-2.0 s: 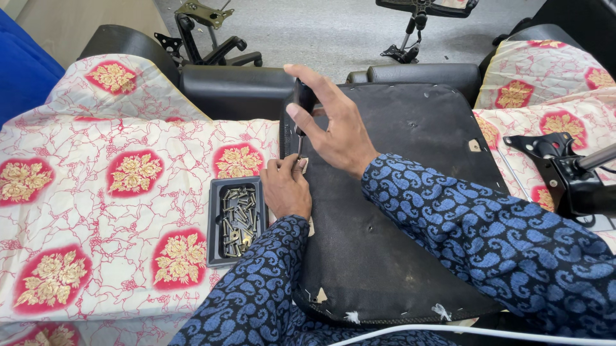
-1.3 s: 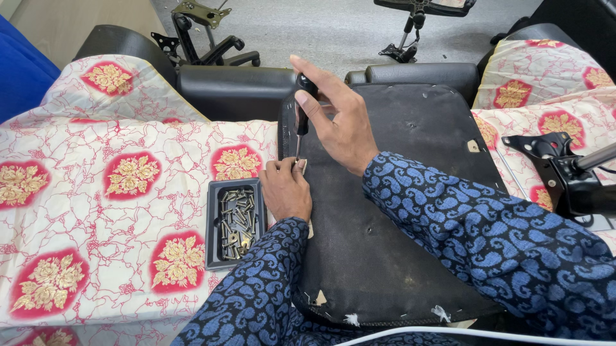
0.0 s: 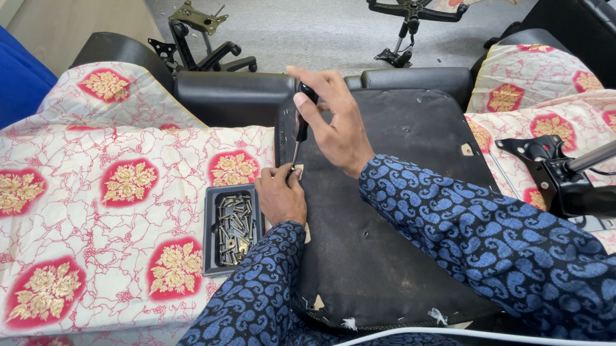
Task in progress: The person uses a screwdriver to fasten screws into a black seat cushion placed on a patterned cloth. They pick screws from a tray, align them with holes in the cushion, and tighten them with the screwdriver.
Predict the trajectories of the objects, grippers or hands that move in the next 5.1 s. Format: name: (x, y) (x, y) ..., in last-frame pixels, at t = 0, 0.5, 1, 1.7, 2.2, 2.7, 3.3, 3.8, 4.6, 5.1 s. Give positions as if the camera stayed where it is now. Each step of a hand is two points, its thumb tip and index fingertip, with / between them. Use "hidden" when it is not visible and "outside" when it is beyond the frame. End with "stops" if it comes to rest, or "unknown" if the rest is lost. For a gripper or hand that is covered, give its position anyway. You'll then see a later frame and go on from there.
right hand: (297, 100)/(290, 72) (290, 95)/(279, 66) (294, 99)/(286, 69) (288, 106)/(284, 74) (297, 110)/(292, 80) (295, 112)/(289, 86) (314, 97)/(306, 70) (304, 98)/(291, 72) (297, 109)/(295, 86) (301, 108)/(298, 88)

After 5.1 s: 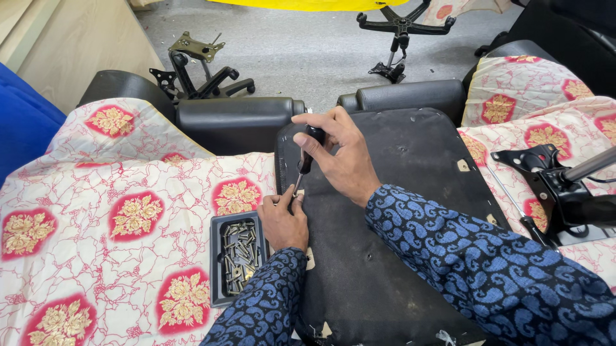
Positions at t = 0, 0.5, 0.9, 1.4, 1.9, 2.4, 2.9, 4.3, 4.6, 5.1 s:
black-handled screwdriver: (306, 158) (306, 158) (306, 158) (309, 155) (304, 154) (305, 152) (304, 155) (294, 160) (302, 155) (295, 156)
right hand: (300, 140)/(296, 121) (299, 140)/(295, 118) (298, 141)/(294, 119) (307, 136)/(301, 111) (303, 137)/(293, 110) (305, 135)/(296, 105) (297, 140)/(292, 107) (288, 146)/(275, 120) (300, 138)/(290, 116) (288, 139)/(286, 115)

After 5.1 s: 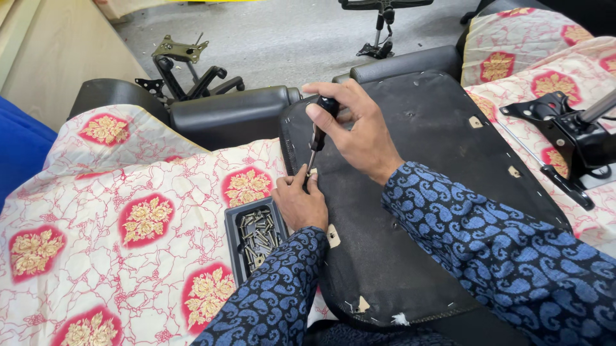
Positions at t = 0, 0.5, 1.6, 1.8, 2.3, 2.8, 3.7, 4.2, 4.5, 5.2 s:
right hand: (311, 115)/(307, 90) (311, 128)/(314, 103) (321, 113)/(322, 93) (333, 109)/(327, 78) (326, 107)/(323, 76) (324, 109)/(328, 72) (323, 102)/(315, 74) (309, 102)/(305, 73) (300, 110)/(302, 88) (307, 106)/(302, 88)

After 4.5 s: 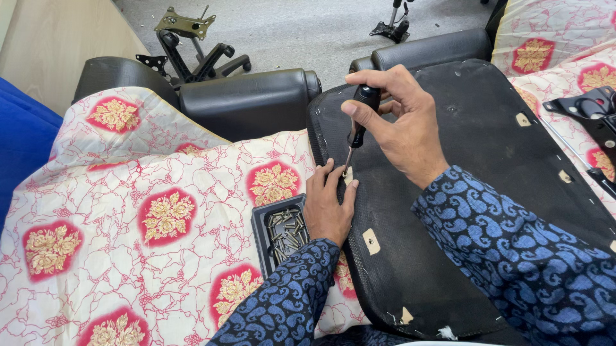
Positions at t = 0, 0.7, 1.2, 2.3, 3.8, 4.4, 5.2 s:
black-handled screwdriver: (359, 127) (360, 128) (366, 131) (365, 130) (365, 132) (369, 132) (373, 136)
right hand: (345, 105)/(348, 79) (357, 101)/(351, 79) (372, 98)/(363, 75) (372, 96)/(364, 73) (365, 104)/(361, 81) (370, 109)/(363, 77) (369, 113)/(365, 87)

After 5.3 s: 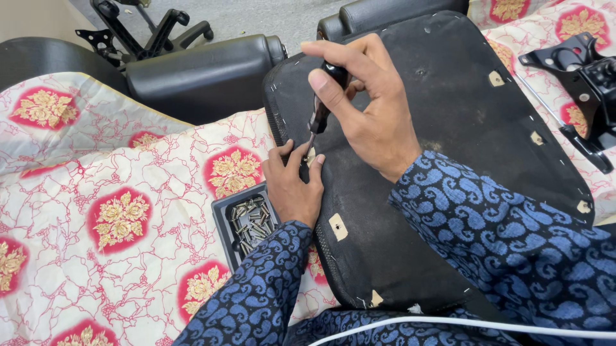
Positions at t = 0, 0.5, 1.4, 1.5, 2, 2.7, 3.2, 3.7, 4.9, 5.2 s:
black-handled screwdriver: (321, 111) (317, 113) (320, 112) (317, 108) (316, 108) (307, 107) (314, 105) (318, 101) stops
right hand: (319, 83)/(312, 52) (316, 84)/(308, 48) (313, 78)/(312, 52) (320, 69)/(311, 43) (314, 70)/(304, 39) (306, 77)/(294, 37) (313, 75)/(307, 43) (314, 67)/(309, 33) (313, 72)/(310, 46) (325, 67)/(312, 33)

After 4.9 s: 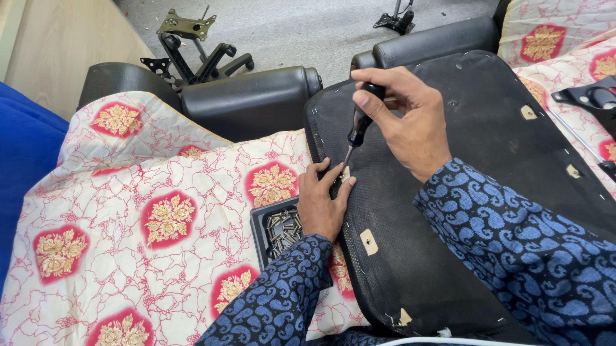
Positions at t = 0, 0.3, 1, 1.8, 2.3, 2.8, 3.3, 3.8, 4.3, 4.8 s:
right hand: (356, 96)/(354, 75) (368, 92)/(358, 64) (356, 99)/(356, 73) (378, 90)/(373, 57) (361, 95)/(361, 53) (367, 95)/(361, 66) (369, 93)/(364, 64) (369, 88)/(359, 62) (367, 98)/(364, 56) (375, 92)/(365, 61)

